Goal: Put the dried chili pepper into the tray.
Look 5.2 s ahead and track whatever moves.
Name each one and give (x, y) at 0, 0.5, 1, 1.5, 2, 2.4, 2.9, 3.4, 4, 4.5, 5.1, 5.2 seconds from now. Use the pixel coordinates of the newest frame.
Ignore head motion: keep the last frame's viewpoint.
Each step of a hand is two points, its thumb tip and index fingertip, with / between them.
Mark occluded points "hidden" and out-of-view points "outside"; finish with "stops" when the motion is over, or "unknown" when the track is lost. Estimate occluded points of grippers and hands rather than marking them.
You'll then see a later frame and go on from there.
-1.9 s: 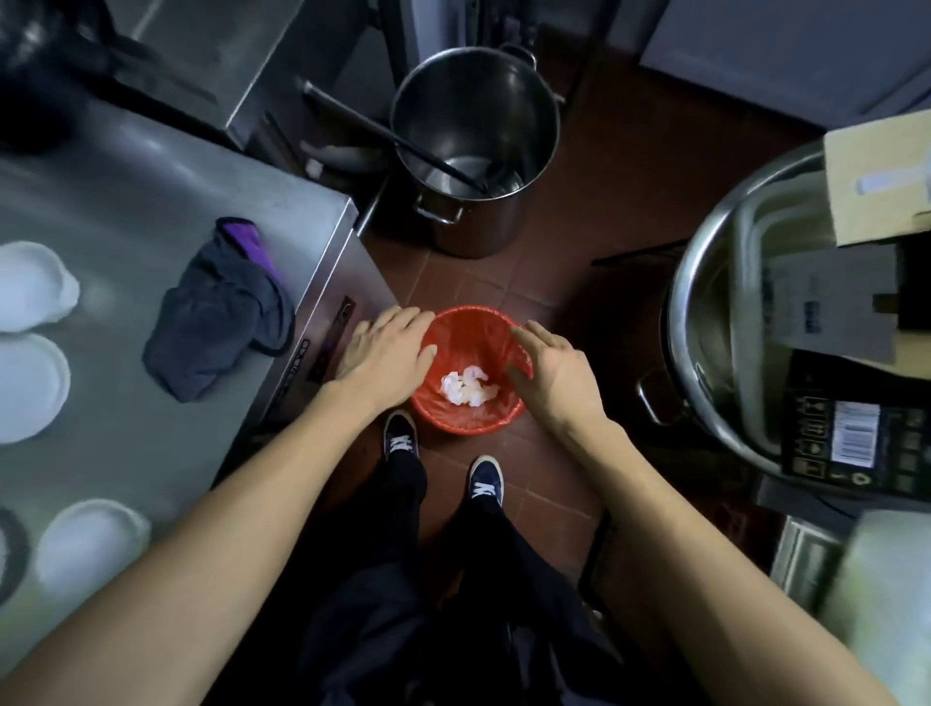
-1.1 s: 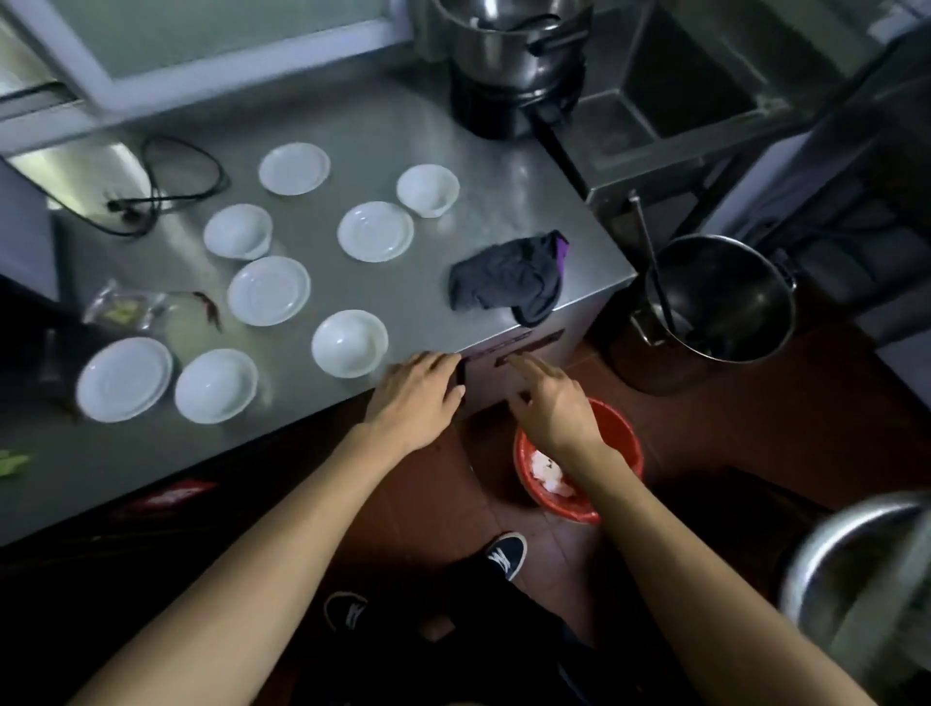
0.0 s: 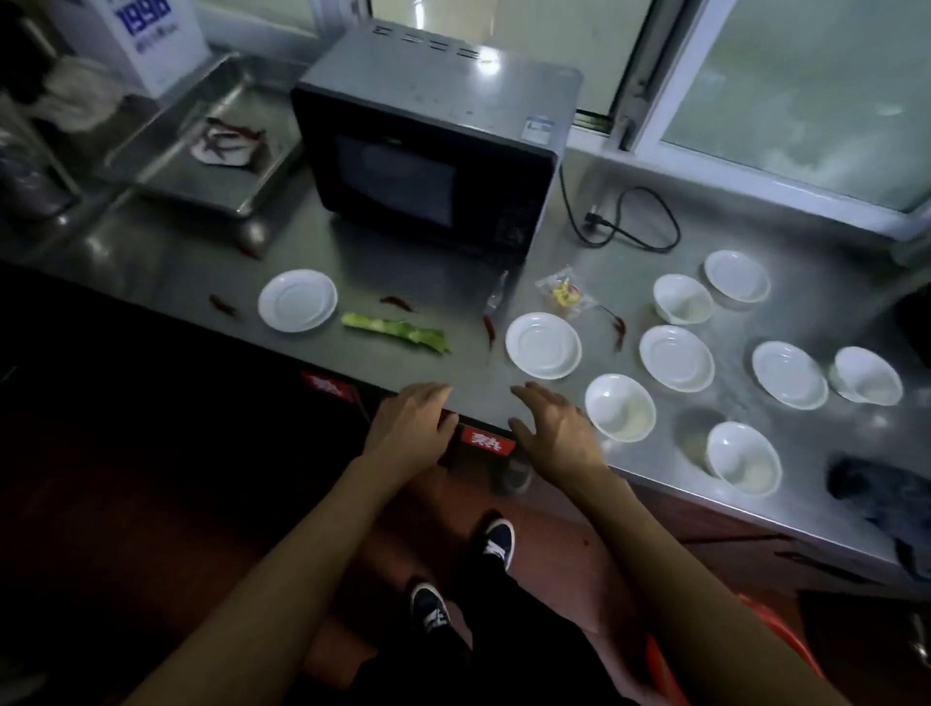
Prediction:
clear plastic wrapper with yellow label: (564, 293) (564, 293) (564, 293) (564, 293) (564, 293) (564, 293) (551, 289) (545, 291) (549, 290) (567, 311) (595, 414) (612, 434)
left hand: (453, 411)/(445, 382) (357, 349)/(348, 324) (355, 310)/(349, 291) (414, 272)/(419, 259) (488, 281)/(492, 273) (508, 286)/(511, 281) (510, 281)/(508, 278) (505, 287)/(504, 287) (506, 273)/(509, 278) (512, 280)/(520, 281) (546, 349)/(556, 353) (567, 366)/(575, 373)
right hand: (514, 421)/(515, 384) (421, 344)/(416, 320) (407, 300)/(406, 294) (460, 294)/(466, 280) (530, 310)/(541, 293) (554, 307)/(566, 284) (552, 294)/(560, 279) (547, 297)/(555, 279) (552, 296)/(558, 276) (554, 322)/(576, 296) (575, 407)/(611, 393) (593, 426)/(629, 419)

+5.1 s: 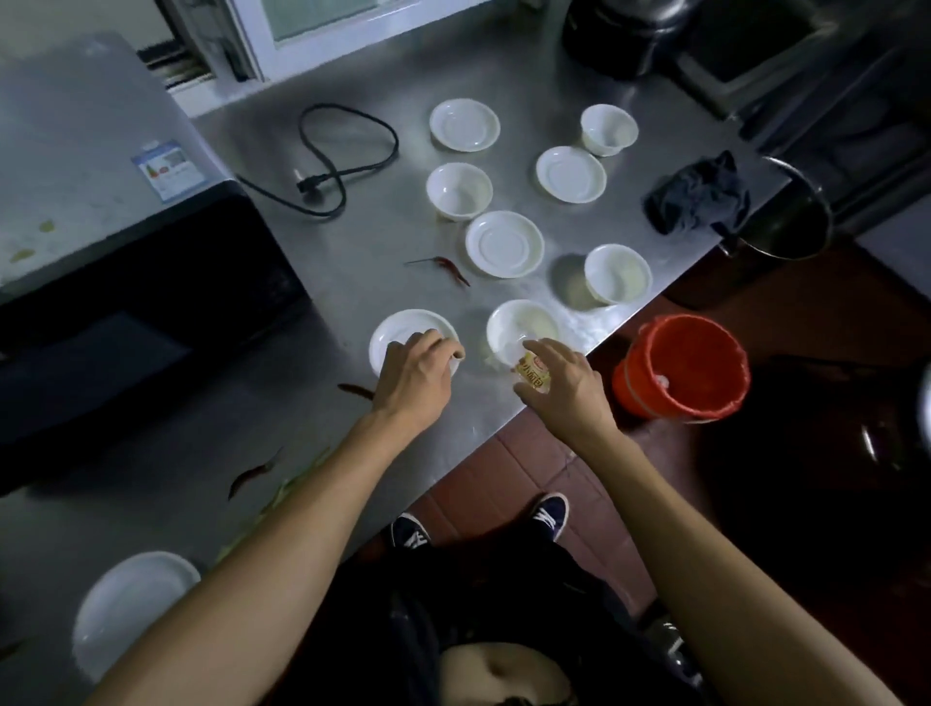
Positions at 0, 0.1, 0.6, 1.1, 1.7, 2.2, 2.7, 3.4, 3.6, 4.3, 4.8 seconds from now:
clear plastic wrapper with yellow label: (532, 370) (561, 371) (786, 405) (897, 452) (868, 366) (827, 340) (765, 366) (690, 383) (695, 377) (712, 368) (712, 368)
left hand: (440, 364)/(453, 358) (473, 359)/(485, 357) (697, 376)/(712, 374) (807, 406)/(821, 408) (802, 335)/(808, 334) (779, 317)/(787, 321) (732, 342)/(739, 346) (675, 364)/(680, 367) (678, 366)/(682, 367) (744, 344)/(738, 336) (833, 305)/(819, 286)
right hand: (519, 386)/(526, 342) (548, 385)/(559, 346) (767, 415)/(783, 392) (883, 457)/(893, 440) (860, 376)/(867, 363) (823, 351)/(825, 342) (763, 376)/(765, 365) (690, 389)/(692, 380) (691, 390)/(695, 379) (761, 361)/(758, 355) (860, 322)/(854, 311)

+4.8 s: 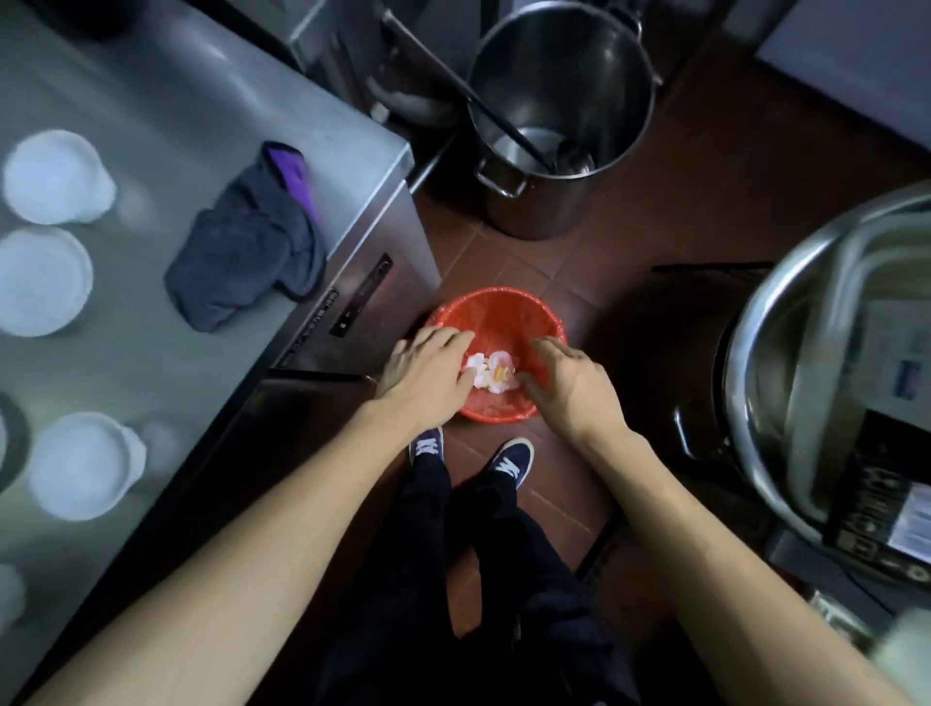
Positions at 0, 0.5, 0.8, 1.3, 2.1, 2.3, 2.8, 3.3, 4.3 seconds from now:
left hand: (472, 364)/(469, 324) (328, 417)/(310, 368) (194, 509)/(170, 459) outside outside outside outside outside outside
right hand: (521, 377)/(530, 345) (405, 413)/(396, 359) (273, 489)/(260, 432) (87, 684)/(58, 620) outside outside outside outside outside

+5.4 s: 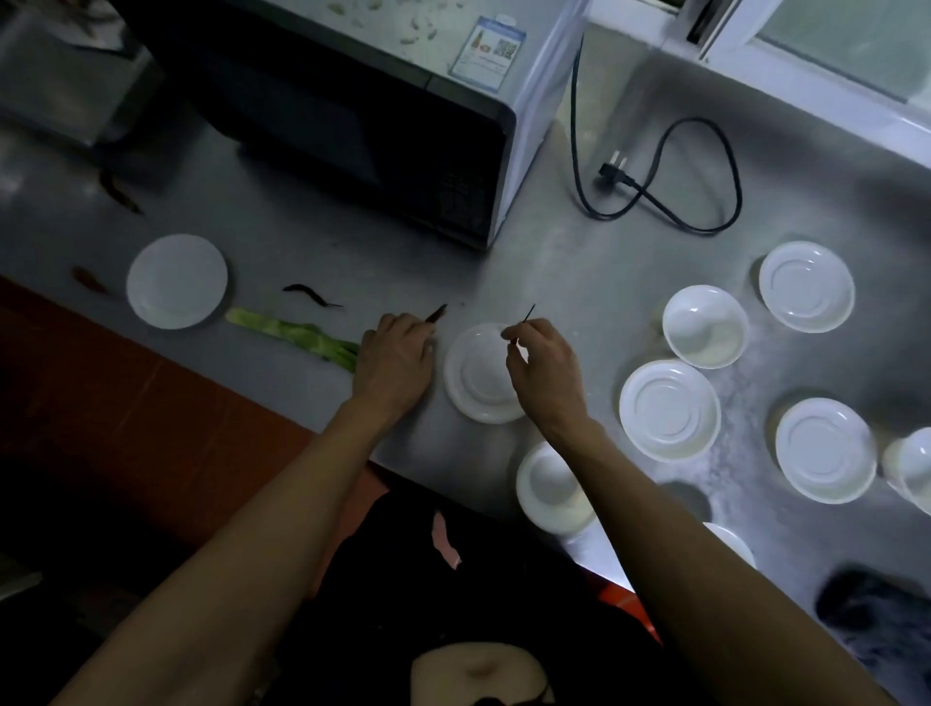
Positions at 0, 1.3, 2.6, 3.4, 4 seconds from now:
dried red chili pepper: (515, 339) (393, 361) (17, 188) (64, 52) outside
dried red chili pepper: (435, 316) (349, 331) (38, 200) (85, 68) (117, 2)
left hand: (423, 346)/(424, 333) (329, 339)/(328, 339) outside outside/(5, 28) outside
right hand: (516, 346)/(505, 336) (411, 348)/(391, 340) (8, 156)/outside (59, 24)/(53, 9) outside

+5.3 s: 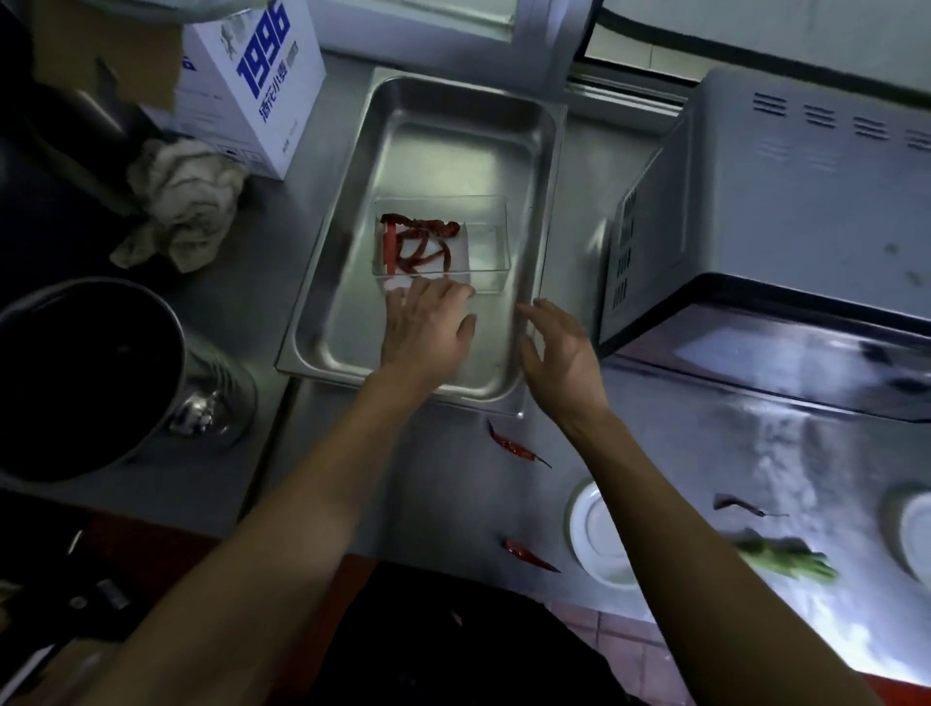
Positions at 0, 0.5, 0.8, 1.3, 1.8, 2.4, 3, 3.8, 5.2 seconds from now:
long dried red chili pepper: (514, 447) (514, 447) (514, 447) (514, 447) (520, 466) (509, 482) (485, 422) (425, 235) hidden
short dried red chili pepper: (528, 555) (528, 555) (528, 555) (528, 555) (513, 548) (529, 541) (560, 435) (463, 243) hidden
left hand: (468, 319)/(465, 294) (536, 460)/(537, 437) (528, 507)/(520, 480) (516, 482)/(522, 453) (504, 472)/(502, 464) (500, 494)/(499, 487) (469, 443)/(473, 429) (410, 236)/(416, 232) (568, 378)/(575, 353)
right hand: (531, 340)/(526, 312) (595, 488)/(591, 452) (571, 531)/(565, 501) (529, 563)/(517, 551) (520, 553)/(531, 561) (546, 552)/(541, 546) (581, 443)/(570, 431) (486, 252)/(473, 244) (627, 429)/(627, 403)

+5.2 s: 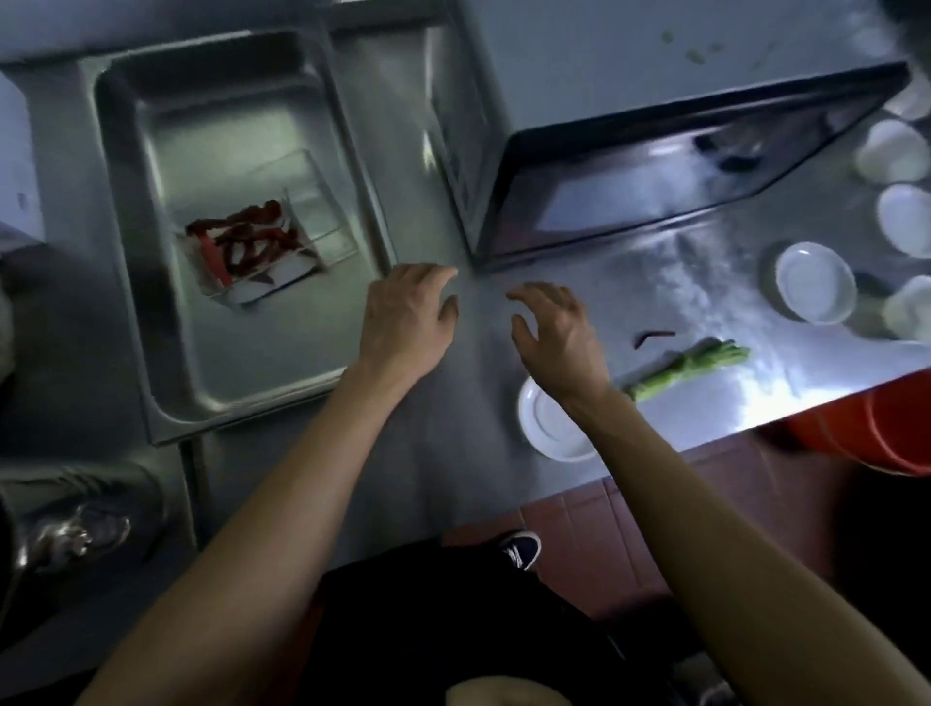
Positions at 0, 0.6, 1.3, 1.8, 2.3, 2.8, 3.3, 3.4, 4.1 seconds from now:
dark curved dried chili pepper: (652, 336) (652, 336) (670, 336) (721, 317) (893, 320) (878, 326) (732, 423) (705, 446) (502, 610)
left hand: (451, 301)/(447, 275) (681, 411)/(679, 384) (670, 348)/(675, 336) (721, 318)/(721, 318) (894, 326)/(899, 322) (886, 339)/(893, 338) (740, 445)/(741, 442) (712, 475)/(712, 465) (507, 664)/(502, 658)
right hand: (524, 321)/(514, 297) (767, 454)/(761, 424) (766, 391)/(763, 367) (803, 358)/(800, 336) outside outside (842, 432)/(825, 396) (829, 461)/(812, 421) (624, 626)/(595, 579)

